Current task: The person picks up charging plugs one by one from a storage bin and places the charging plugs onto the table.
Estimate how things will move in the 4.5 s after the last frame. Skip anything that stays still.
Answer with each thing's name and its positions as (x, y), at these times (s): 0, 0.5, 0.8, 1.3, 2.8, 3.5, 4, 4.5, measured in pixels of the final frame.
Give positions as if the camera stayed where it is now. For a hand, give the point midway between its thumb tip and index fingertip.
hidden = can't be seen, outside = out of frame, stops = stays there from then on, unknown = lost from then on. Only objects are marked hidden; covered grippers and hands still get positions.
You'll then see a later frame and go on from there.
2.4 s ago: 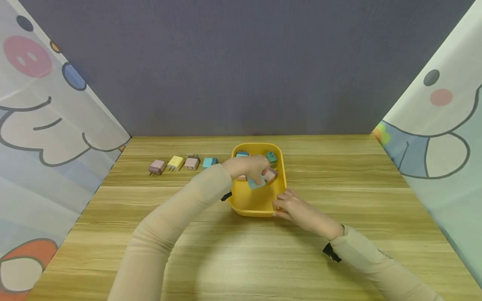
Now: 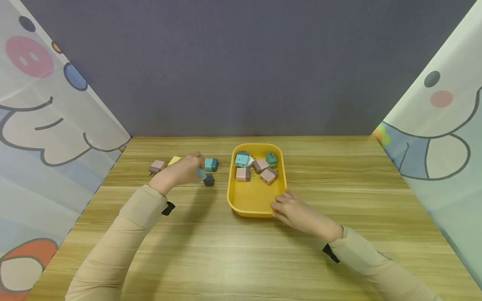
light blue charging plug: (200, 174) (197, 176) (194, 178) stops
left hand: (199, 177) (195, 180) (194, 180) (193, 182) (195, 183) (201, 175) (212, 170) (227, 164)

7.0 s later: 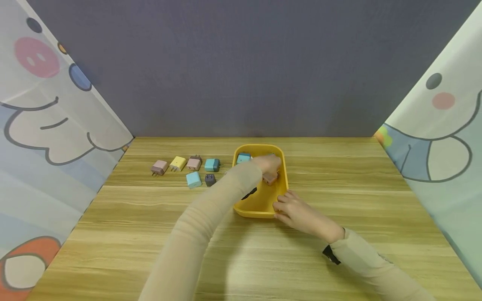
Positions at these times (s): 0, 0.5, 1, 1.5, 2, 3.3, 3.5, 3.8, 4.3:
pink charging plug: (270, 178) (270, 178) (269, 178) (268, 179) (267, 179) (263, 176) (262, 175) (260, 173) (255, 166)
left hand: (275, 178) (273, 180) (274, 182) (271, 182) (268, 180) (266, 178) (265, 175) (267, 174) (258, 172)

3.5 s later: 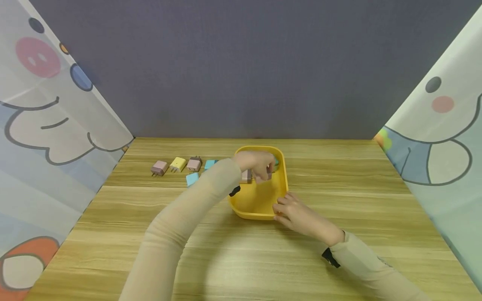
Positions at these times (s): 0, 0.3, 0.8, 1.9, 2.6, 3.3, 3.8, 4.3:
pink charging plug: (262, 176) (260, 175) (255, 167) (228, 166) (213, 168) (199, 171) (187, 173) (177, 174)
left hand: (265, 176) (267, 176) (258, 174) (230, 172) (213, 174) (198, 176) (187, 178) (175, 178)

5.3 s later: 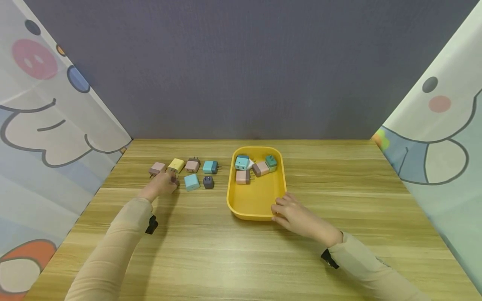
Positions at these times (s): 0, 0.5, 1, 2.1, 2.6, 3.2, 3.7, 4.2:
left hand: (170, 183) (171, 182) (172, 181) (196, 167) (210, 164) (225, 160) (233, 156) (242, 152)

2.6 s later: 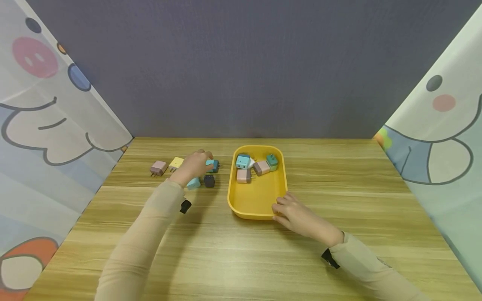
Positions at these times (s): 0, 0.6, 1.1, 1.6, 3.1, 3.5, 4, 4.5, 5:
left hand: (211, 163) (226, 159) (234, 155) (243, 151) (252, 155) (251, 155) (251, 157) (251, 156) (248, 153)

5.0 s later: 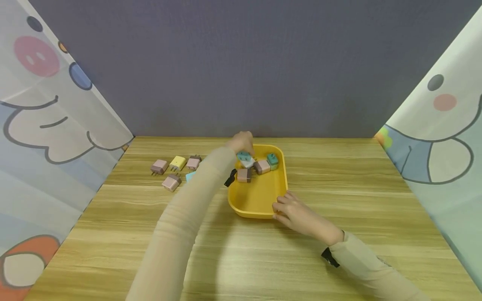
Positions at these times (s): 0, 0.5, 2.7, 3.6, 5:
teal and blue charging plug: (244, 156) (240, 153) (193, 159) (175, 169) (155, 178)
left hand: (249, 152) (243, 148) (194, 155) (174, 164) (154, 174)

